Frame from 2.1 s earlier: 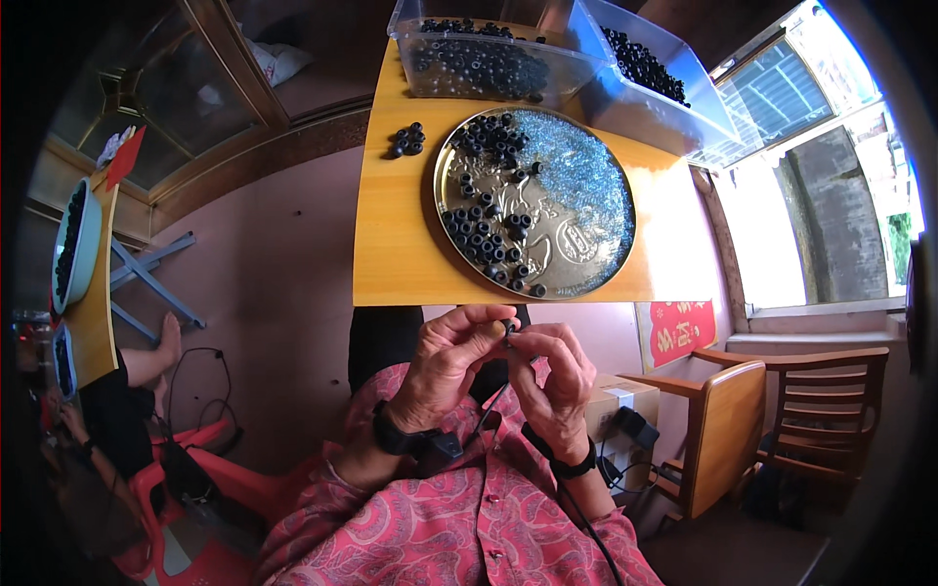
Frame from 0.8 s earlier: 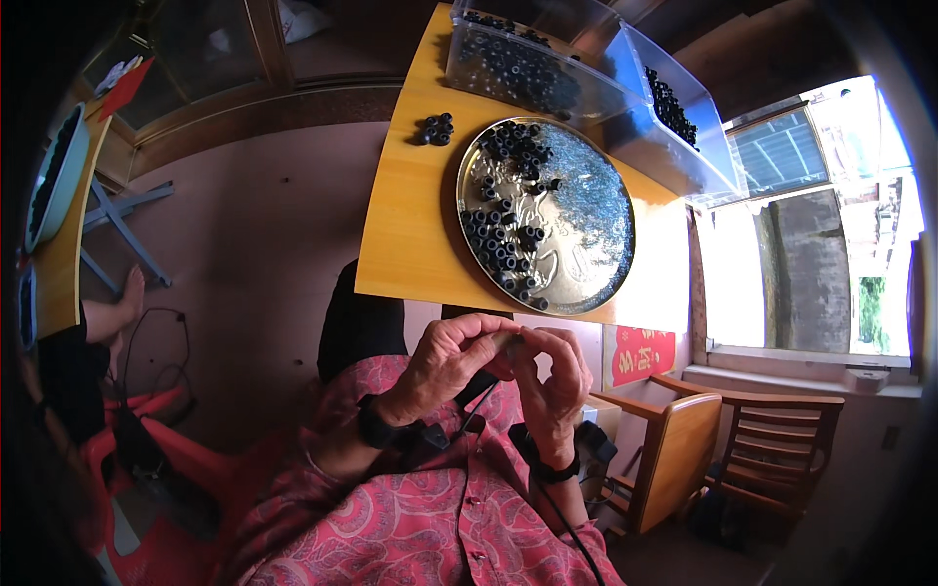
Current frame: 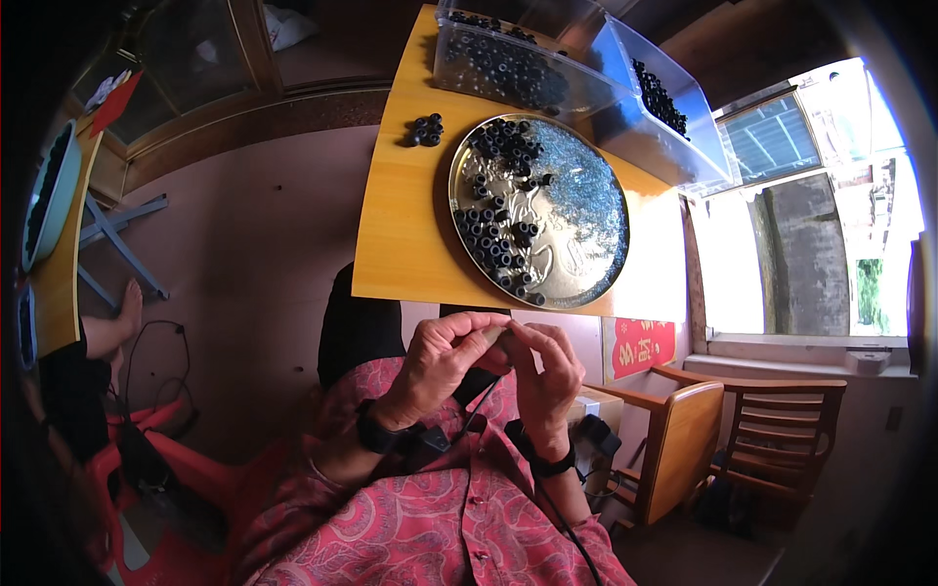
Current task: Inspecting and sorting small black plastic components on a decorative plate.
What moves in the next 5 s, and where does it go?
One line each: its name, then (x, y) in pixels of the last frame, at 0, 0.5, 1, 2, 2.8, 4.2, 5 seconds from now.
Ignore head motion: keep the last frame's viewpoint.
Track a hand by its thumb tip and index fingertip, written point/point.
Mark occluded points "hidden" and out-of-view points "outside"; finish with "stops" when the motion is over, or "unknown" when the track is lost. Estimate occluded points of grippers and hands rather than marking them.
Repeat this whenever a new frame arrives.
small black plastic ring: (506, 334) (506, 333) (515, 344) (520, 350) (513, 344) (516, 351) (508, 352)
left hand: (494, 332)/(507, 323) (491, 327)/(510, 318) (500, 337)/(519, 327) (506, 345)/(522, 337) (496, 334)/(514, 329) (501, 346)/(517, 333) (496, 351)/(506, 339)
right hand: (515, 342)/(518, 321) (540, 348)/(543, 330) (541, 357)/(545, 341) (530, 357)/(537, 346) (525, 354)/(529, 338) (522, 357)/(527, 349) (518, 361)/(520, 351)

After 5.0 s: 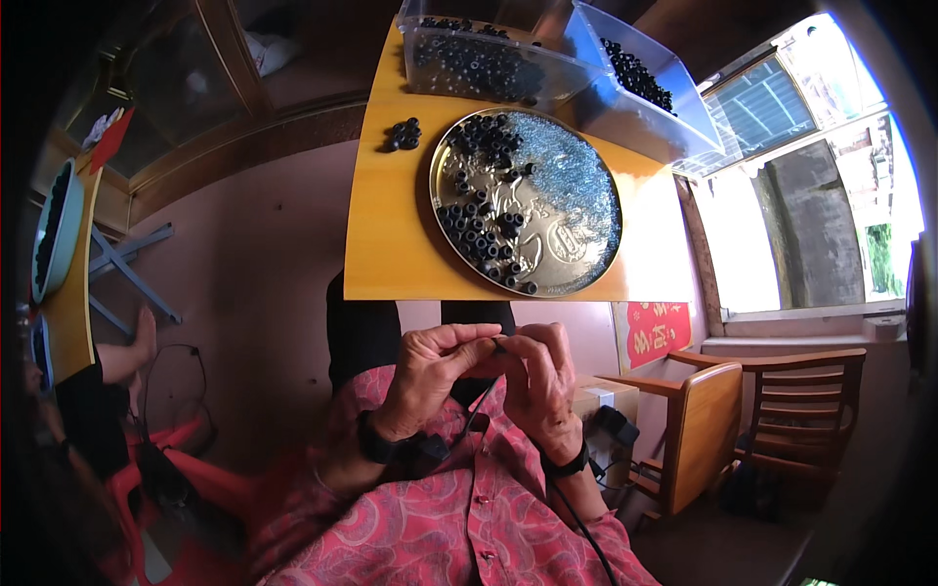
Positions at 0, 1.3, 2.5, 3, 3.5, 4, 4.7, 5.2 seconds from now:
small black plastic ring: hidden hidden hidden hidden hidden hidden (465, 183) (480, 201)
left hand: (488, 342)/(499, 330) (478, 353)/(497, 329) (468, 79)/(482, 85) (473, 63)/(475, 69) (450, 153)/(468, 144) (439, 155)/(444, 148) (472, 191)/(467, 181) (480, 205)/(485, 194)
right hand: (512, 351)/(511, 340) (453, 363)/(478, 319) (541, 342)/(544, 328) (542, 346)/(544, 331) (529, 348)/(530, 335) (527, 345)/(528, 334) (528, 347)/(531, 335) (545, 339)/(547, 331)

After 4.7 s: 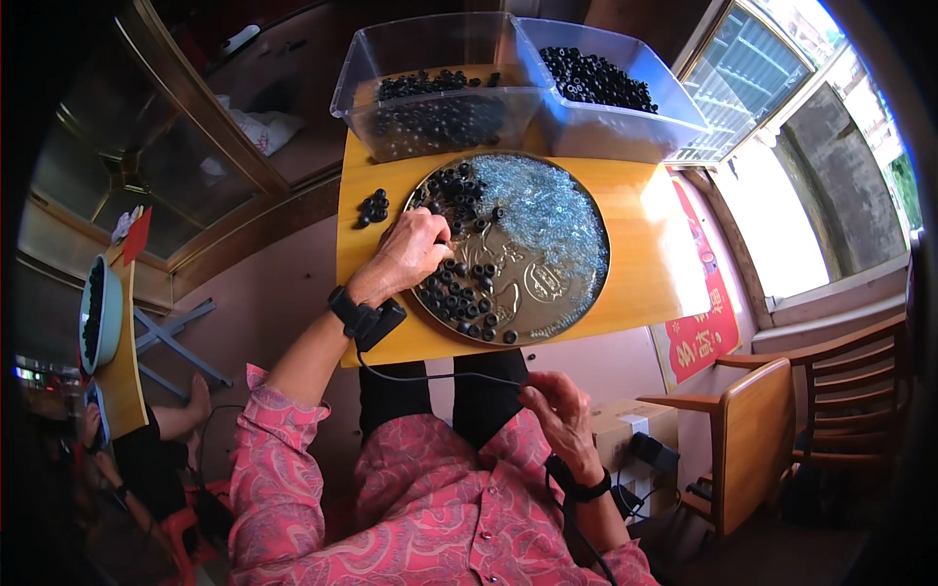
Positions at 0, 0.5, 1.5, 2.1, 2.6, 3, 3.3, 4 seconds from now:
small black plastic ring: (441, 242) (441, 264) (481, 364) (472, 361) stops
left hand: (449, 249)/(443, 239) (440, 268)/(445, 255) (464, 360)/(480, 348) (454, 354)/(474, 347) stops
right hand: (528, 391)/(533, 379) (542, 382)/(544, 374) (566, 320)/(574, 317) (566, 306)/(572, 305) (524, 333)/(516, 328) (502, 362)/(501, 352) (491, 368)/(490, 360) (483, 368)/(483, 361)

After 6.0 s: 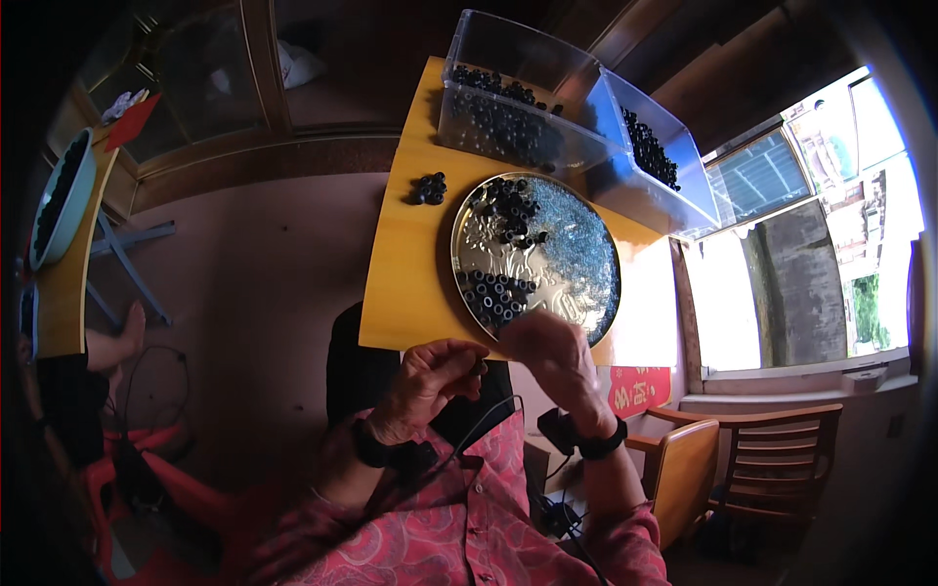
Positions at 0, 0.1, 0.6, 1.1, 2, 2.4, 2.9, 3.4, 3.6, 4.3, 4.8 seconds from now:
small black plastic ring: (481, 366) (479, 366) (475, 366) (474, 364) (474, 364) (473, 364) (472, 364) (471, 367) (472, 369) (507, 371) (518, 380)
left hand: (468, 353)/(483, 352) (467, 353)/(481, 351) (461, 355)/(476, 349) (460, 354)/(476, 350) (458, 353)/(472, 349) (458, 353)/(473, 349) (459, 353)/(473, 349) (459, 356)/(474, 351) (458, 359)/(473, 353) (490, 362)/(507, 356) (506, 370)/(520, 366)
right hand: (508, 343)/(514, 335) (516, 307)/(513, 298) (513, 234)/(499, 206) (541, 238)/(533, 232) (484, 217)/(489, 205) (482, 219)/(488, 213) (525, 275)/(528, 264) (523, 261)/(502, 237) (519, 271)/(496, 251) (530, 365)/(526, 348) (536, 378)/(533, 359)

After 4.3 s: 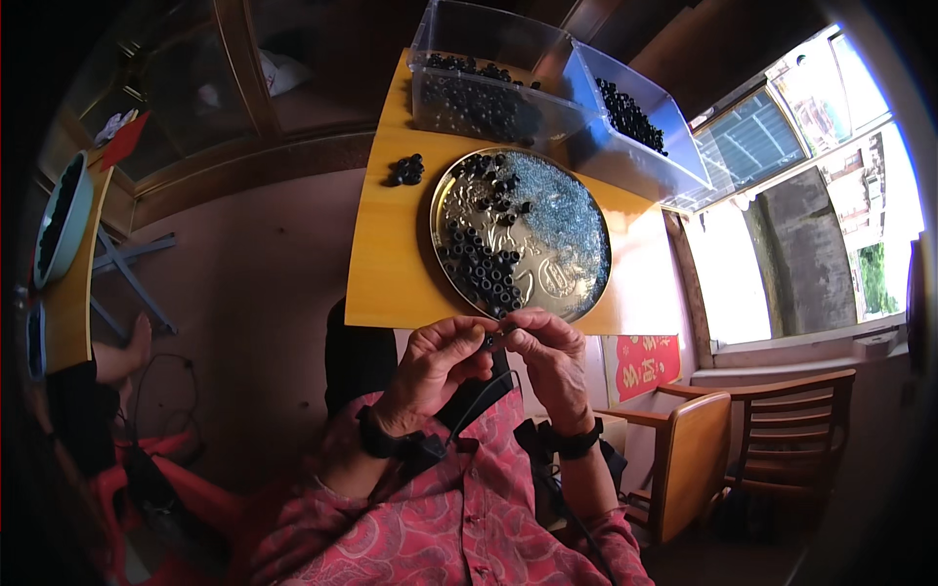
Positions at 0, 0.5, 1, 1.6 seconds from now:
small black plastic ring: (492, 341) (506, 351) stops
left hand: (474, 332)/(491, 326) (491, 340)/(507, 336) stops
right hand: (515, 334)/(510, 316) (524, 348)/(520, 329) (530, 350)/(527, 336) (528, 352)/(524, 336)

